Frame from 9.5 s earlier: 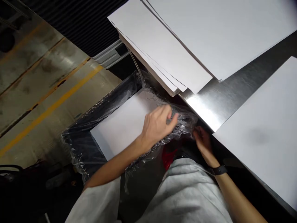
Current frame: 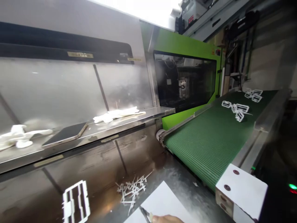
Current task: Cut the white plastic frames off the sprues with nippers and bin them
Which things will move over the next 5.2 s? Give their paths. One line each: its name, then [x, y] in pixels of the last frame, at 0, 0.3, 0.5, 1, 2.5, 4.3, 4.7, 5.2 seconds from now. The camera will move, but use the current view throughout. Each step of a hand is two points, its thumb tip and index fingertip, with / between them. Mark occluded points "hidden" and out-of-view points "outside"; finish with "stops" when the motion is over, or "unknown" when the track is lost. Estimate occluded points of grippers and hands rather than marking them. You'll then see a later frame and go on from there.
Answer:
white plastic frame: hidden hidden hidden [87, 213] outside [112, 208] outside outside
cream-handled nippers: hidden hidden hidden outside [174, 220] outside outside outside

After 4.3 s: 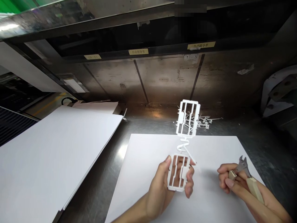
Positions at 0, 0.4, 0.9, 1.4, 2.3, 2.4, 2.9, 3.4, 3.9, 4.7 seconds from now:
white plastic frame: [179, 173] [180, 172] [170, 162] [173, 163] [182, 177] [182, 178] [185, 182] [187, 173] [188, 179] [192, 182]
white plastic frame: [188, 118] [189, 132] [161, 120] [163, 119] [178, 120] [179, 120] [189, 125] [219, 141] [236, 152] [236, 157]
white S-shaped sprue: [184, 146] [185, 147] [166, 136] [168, 137] [180, 147] [180, 148] [186, 155] [202, 161] [209, 168] [212, 172]
cream-handled nippers: [245, 173] [251, 176] [251, 175] [251, 175] [246, 176] [246, 176] [242, 176] [236, 195] [227, 192] [226, 194]
left hand: [169, 152]/[195, 165] [195, 169]/[190, 163] [163, 143]/[182, 141] [162, 143]/[183, 142] [173, 156]/[201, 162] [174, 157]/[201, 164] [176, 162]/[206, 178] [204, 178]/[198, 180] [204, 188]/[205, 192] [208, 191]/[208, 197]
right hand: [225, 177]/[218, 174] [231, 182]/[224, 174] unknown

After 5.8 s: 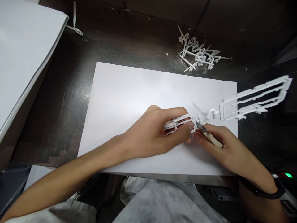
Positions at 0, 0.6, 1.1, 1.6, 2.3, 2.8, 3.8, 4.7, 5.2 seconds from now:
white plastic frame: [179, 123] [176, 125] [178, 127] [178, 121] [149, 88] [136, 89] stops
white plastic frame: [255, 98] [254, 100] [259, 105] [242, 95] [214, 116] [210, 116] [178, 93] [178, 98] [180, 100]
white S-shaped sprue: [209, 115] [208, 116] [213, 118] [207, 111] [200, 108] [199, 107] [187, 49] [181, 62] [186, 60]
cream-handled nippers: [207, 134] [209, 133] [210, 134] [205, 129] [225, 115] [215, 116] [240, 107] [234, 109] [230, 109]
left hand: [194, 126]/[193, 137] [192, 128]/[189, 134] [194, 132]/[186, 137] [193, 127]/[190, 133] [152, 92]/[150, 93] [175, 107]/[180, 105] [180, 82]/[182, 83] [160, 70]/[189, 86] [164, 69]/[191, 89]
right hand: [192, 135]/[193, 142] [197, 134]/[201, 141] [195, 134]/[209, 144] [198, 129]/[207, 139] [214, 113]/[218, 104] [208, 116]/[207, 108] [222, 113]/[219, 116] [213, 117]/[214, 123] [211, 118]/[211, 124]

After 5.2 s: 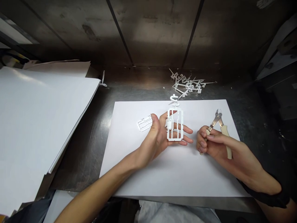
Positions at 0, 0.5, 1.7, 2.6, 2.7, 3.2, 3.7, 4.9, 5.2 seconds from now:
white plastic frame: [175, 125] [170, 127] [156, 124] [161, 125] [162, 125] [162, 130] [172, 131] [180, 143] [179, 142]
white S-shaped sprue: [174, 100] [172, 103] [157, 98] [161, 99] [162, 98] [167, 103] [184, 117] [199, 137] [197, 137]
cream-handled nippers: [218, 126] [220, 125] [224, 127] [219, 130] [219, 130] [215, 132] [216, 140] [210, 150] [208, 149]
left hand: [160, 110]/[183, 115] [176, 120]/[176, 124] [144, 103]/[171, 103] [148, 105]/[179, 112] [150, 105]/[180, 112] [156, 106]/[180, 124] [185, 138]/[180, 132] [194, 148]/[193, 155] [189, 146]/[189, 156]
right hand: [206, 135]/[207, 140] [206, 134]/[206, 139] [214, 138]/[208, 142] [206, 139]/[202, 144] [205, 140]/[202, 144] [201, 140]/[194, 142] [202, 138]/[209, 147] [197, 156]/[199, 161] [196, 154]/[199, 159]

